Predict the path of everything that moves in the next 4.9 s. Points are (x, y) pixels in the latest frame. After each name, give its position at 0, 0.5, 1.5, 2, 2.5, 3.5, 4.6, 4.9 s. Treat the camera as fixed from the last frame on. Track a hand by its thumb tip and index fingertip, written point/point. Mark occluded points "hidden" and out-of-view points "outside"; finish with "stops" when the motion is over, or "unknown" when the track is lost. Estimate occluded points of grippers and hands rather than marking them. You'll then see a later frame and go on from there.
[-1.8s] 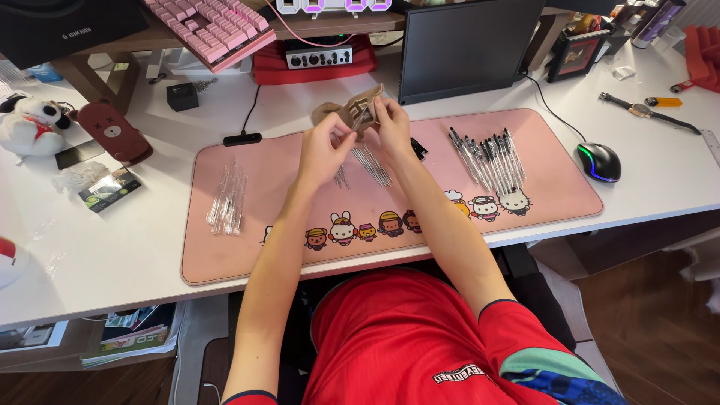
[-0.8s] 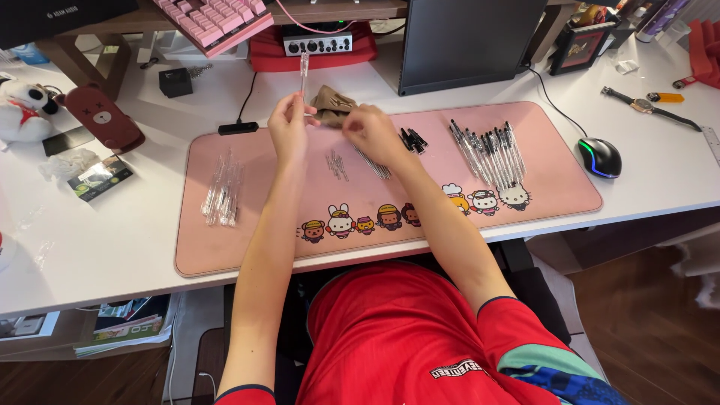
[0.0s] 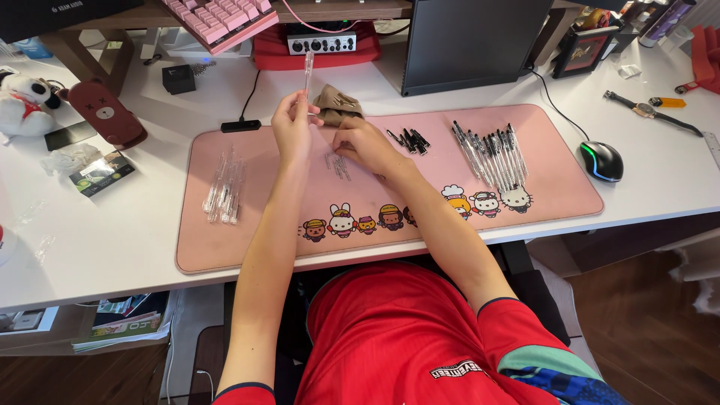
clear pen barrel: (307, 83) (310, 82) (317, 98) (317, 98) (317, 98) (317, 98) (350, 116) (350, 116)
left hand: (300, 96)/(305, 90) (305, 96)/(306, 91) (298, 90)/(302, 92) (299, 90)/(302, 92) (300, 91)/(301, 92) (298, 91)/(302, 92) (352, 119)/(348, 113) (352, 118)/(347, 113)
right hand: (336, 153)/(337, 149) (343, 135)/(345, 130) (361, 98)/(360, 93) (359, 99)/(359, 94) (359, 99)/(359, 93) (359, 99)/(358, 93) (379, 90)/(375, 82) (376, 90)/(374, 80)

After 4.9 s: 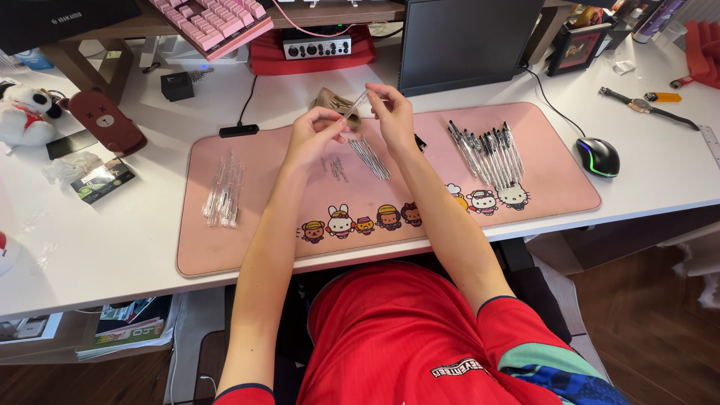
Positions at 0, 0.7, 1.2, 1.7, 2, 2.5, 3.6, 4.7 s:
brown cloth: (334, 105) (334, 105) (334, 105) (334, 105) (334, 105) (334, 105) (324, 106) (323, 95)
clear pen barrel: (344, 118) (345, 121) (339, 136) (300, 141) (295, 155) (287, 163) stops
pen ink refill: hidden hidden hidden hidden hidden hidden (303, 84) (329, 116)
left hand: (346, 121)/(342, 116) (349, 122)/(345, 118) (348, 118)/(346, 118) (309, 129)/(301, 123) (305, 142)/(297, 137) (304, 143)/(297, 142) (310, 106)/(315, 112) (333, 117)/(331, 122)
right hand: (369, 93)/(368, 83) (360, 97)/(360, 79) (343, 108)/(338, 94) (377, 131)/(379, 131) (372, 148)/(377, 148) (374, 145)/(379, 146) (331, 113)/(334, 104) (340, 109)/(331, 97)

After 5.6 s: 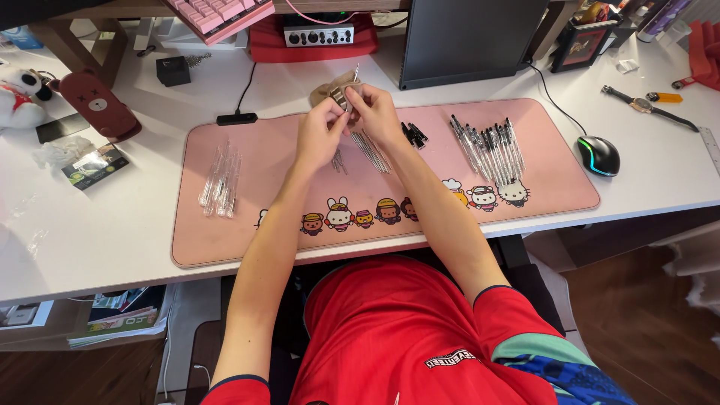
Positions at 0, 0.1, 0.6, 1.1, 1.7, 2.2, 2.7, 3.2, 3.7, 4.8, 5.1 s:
pen ink refill: (347, 97) (349, 94) (353, 104) (355, 107) (359, 108) (351, 121) (327, 94) (337, 119) (349, 106) (351, 103) (353, 99)
left hand: (347, 116)/(346, 120) (346, 115)/(347, 120) (349, 117)/(347, 120) (352, 122)/(350, 123) (353, 122)/(364, 120) (354, 121)/(365, 110) (329, 92)/(339, 95) (347, 106)/(342, 107) (349, 113)/(347, 111) stops
right hand: (343, 88)/(346, 107) (345, 89)/(349, 105) (357, 80)/(362, 98) (362, 78)/(365, 95) (360, 81)/(363, 98) (359, 81)/(361, 99) (358, 79)/(361, 95) (341, 93)/(344, 107) (353, 83)/(357, 97) (358, 80)/(360, 97) (364, 73)/(367, 91)

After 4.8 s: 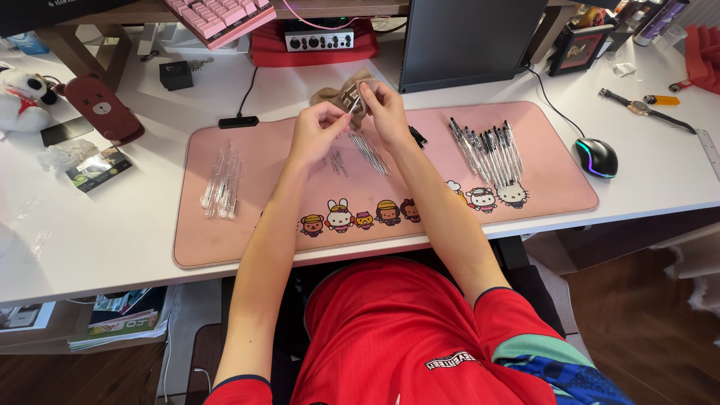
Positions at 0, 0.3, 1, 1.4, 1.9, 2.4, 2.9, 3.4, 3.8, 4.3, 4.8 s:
brown cloth: (350, 93) (352, 94) (341, 105) stops
clear pen barrel: (299, 158) (299, 158) (299, 158) (299, 158) (313, 145) (324, 136) (333, 128) (348, 138) stops
pen ink refill: (352, 107) (354, 103) (326, 85) (331, 92) (363, 103) (374, 103) (383, 96) (385, 92) (385, 92) (376, 95) (353, 115)
left hand: (350, 117)/(350, 116) (346, 117)/(346, 117) (324, 97)/(324, 100) (330, 103)/(332, 104) (346, 111)/(347, 114) (310, 130)/(306, 134) (337, 103)/(338, 112) (351, 118)/(352, 128) stops
right hand: (359, 84)/(361, 101) (365, 77)/(368, 95) (347, 96)/(345, 85) (352, 79)/(342, 79) (372, 87)/(369, 87) (386, 88)/(387, 79) (393, 85)/(402, 74) (399, 81)/(407, 72) (395, 83)/(404, 72) (388, 84)/(394, 74) (365, 96)/(366, 88)

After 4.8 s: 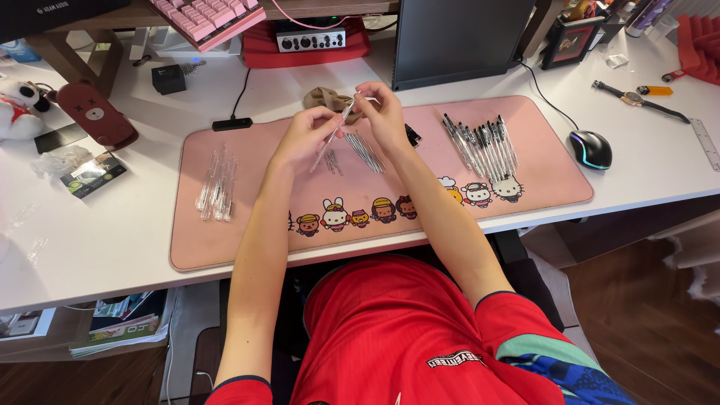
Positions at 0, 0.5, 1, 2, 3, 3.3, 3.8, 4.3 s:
clear pen barrel: (332, 135) (326, 135) (324, 134) (325, 136) (299, 173) stops
left hand: (344, 119)/(346, 122) (341, 112)/(340, 116) (337, 109)/(337, 114) (332, 111)/(331, 110) (303, 130)/(287, 122) (323, 108)/(317, 110) (322, 107)/(325, 108) (316, 104)/(313, 99)
right hand: (357, 95)/(358, 87) (347, 103)/(342, 100) (345, 105)/(340, 100) (344, 108)/(339, 95) (383, 126)/(387, 125) (348, 110)/(353, 112) (325, 97)/(328, 90) (349, 92)/(355, 80)

